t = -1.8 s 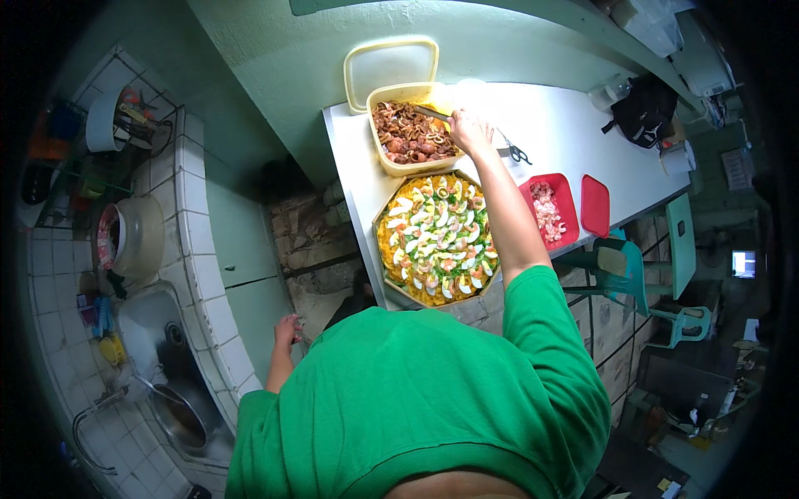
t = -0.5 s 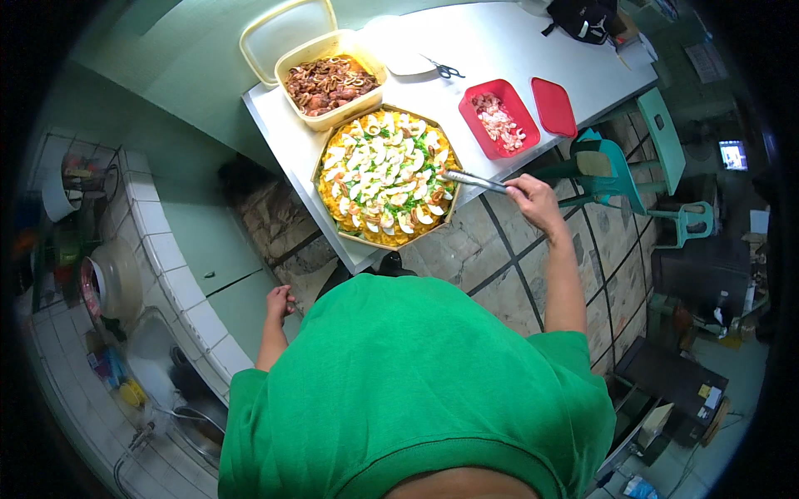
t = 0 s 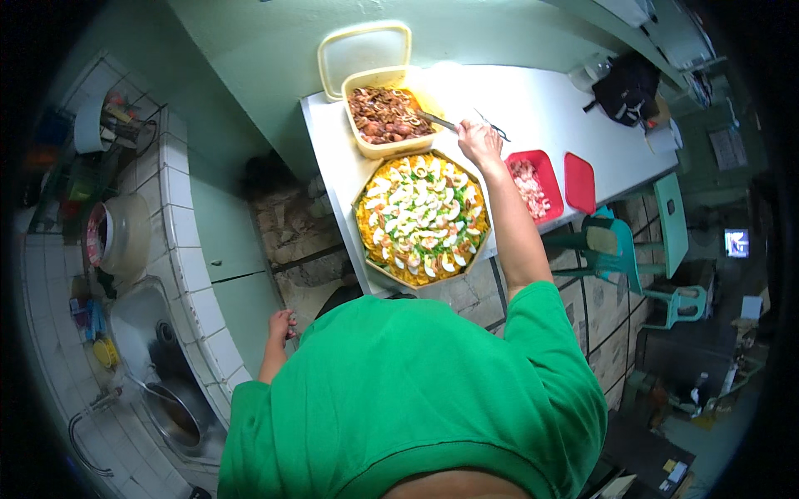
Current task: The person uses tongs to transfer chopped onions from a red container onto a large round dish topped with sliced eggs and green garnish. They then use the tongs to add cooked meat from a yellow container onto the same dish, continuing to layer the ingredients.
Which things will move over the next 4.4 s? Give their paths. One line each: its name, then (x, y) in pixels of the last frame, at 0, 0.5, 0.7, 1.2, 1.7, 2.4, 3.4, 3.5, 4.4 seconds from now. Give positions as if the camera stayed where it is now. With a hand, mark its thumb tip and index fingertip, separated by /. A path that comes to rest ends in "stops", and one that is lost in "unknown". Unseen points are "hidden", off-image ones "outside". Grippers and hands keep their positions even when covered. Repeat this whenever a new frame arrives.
metal tongs: (452, 126) (471, 142) (513, 220) (505, 237) (505, 225) (429, 120) (466, 164) (466, 171) (393, 97)
left hand: (288, 309)/(292, 310) (288, 312)/(291, 313) (289, 306)/(291, 307) (287, 291)/(290, 292) (291, 304)/(293, 304) (286, 314)/(289, 314) (293, 329)/(295, 328) (294, 331)/(295, 330) (287, 317)/(289, 317)
right hand: (459, 127)/(463, 129) (489, 148)/(489, 148) (529, 228)/(527, 226) (516, 247)/(516, 245) (520, 231)/(519, 229) (434, 120)/(440, 121) (480, 161)/(481, 162) (484, 175)/(484, 174) (397, 100)/(403, 99)

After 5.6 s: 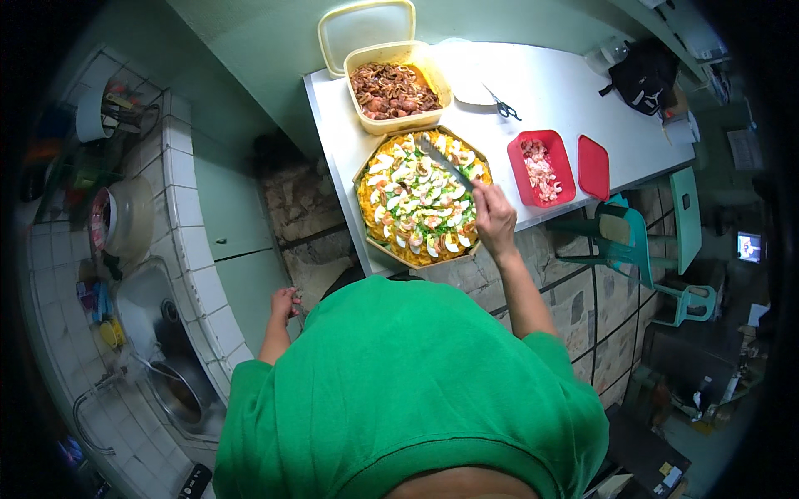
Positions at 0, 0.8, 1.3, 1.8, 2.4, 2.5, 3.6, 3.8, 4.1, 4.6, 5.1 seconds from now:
metal tongs: (458, 175) (409, 89) (462, 218) (466, 165) (404, 97) (413, 97) (443, 103) (437, 99) (466, 112) (495, 224) (458, 102)
right hand: (478, 190)/(475, 182) (415, 86)/(420, 86) (485, 222)/(481, 220) (490, 180)/(486, 171) (403, 92)/(413, 95) (418, 95)/(425, 96) (451, 106)/(454, 109) (441, 99)/(446, 99) (482, 123)/(482, 122) (513, 237)/(511, 233) (464, 105)/(469, 106)

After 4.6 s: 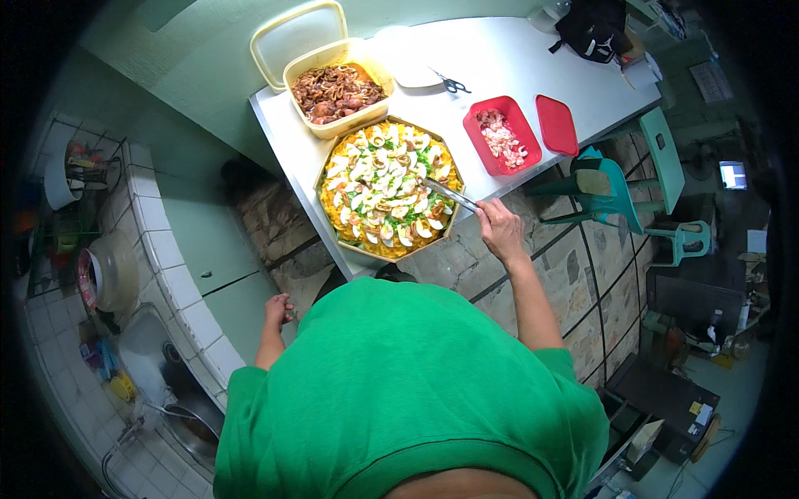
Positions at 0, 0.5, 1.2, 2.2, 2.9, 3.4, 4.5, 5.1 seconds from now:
metal tongs: (463, 201) (402, 88) (375, 90) (465, 202) (434, 121) (374, 90) (391, 86) (437, 188)
left hand: (285, 293)/(288, 295) (286, 307)/(289, 307) (289, 325)/(291, 325) (281, 314)/(283, 313) (282, 303)/(286, 303) (283, 311)/(287, 311) (283, 316)/(286, 316) (283, 300)/(287, 300)
right hand: (483, 210)/(482, 207) (408, 90)/(414, 90) (378, 86)/(386, 86) (487, 212)/(484, 208) (456, 130)/(454, 128) (377, 88)/(386, 89) (407, 89)/(408, 91) (453, 193)/(455, 191)

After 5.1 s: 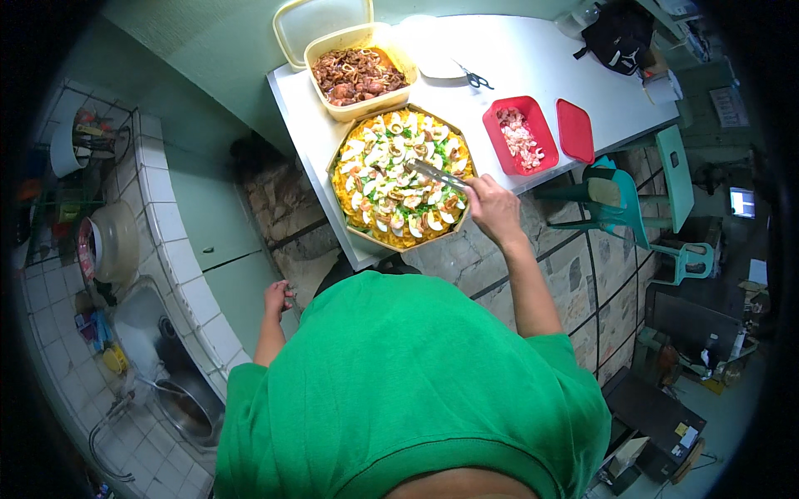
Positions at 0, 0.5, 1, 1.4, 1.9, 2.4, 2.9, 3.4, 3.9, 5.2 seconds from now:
metal tongs: (453, 181) (465, 211) (483, 206) (479, 160) (396, 55) (438, 82) (449, 194) (461, 166) (380, 68) (465, 163)
right hand: (469, 188)/(471, 187) (483, 216)/(483, 216) (504, 213)/(502, 211) (503, 171)/(499, 167) (401, 53)/(407, 55) (460, 92)/(459, 90) (470, 209)/(470, 201) (484, 177)/(482, 173) (381, 66)/(389, 67) (481, 171)/(480, 168)

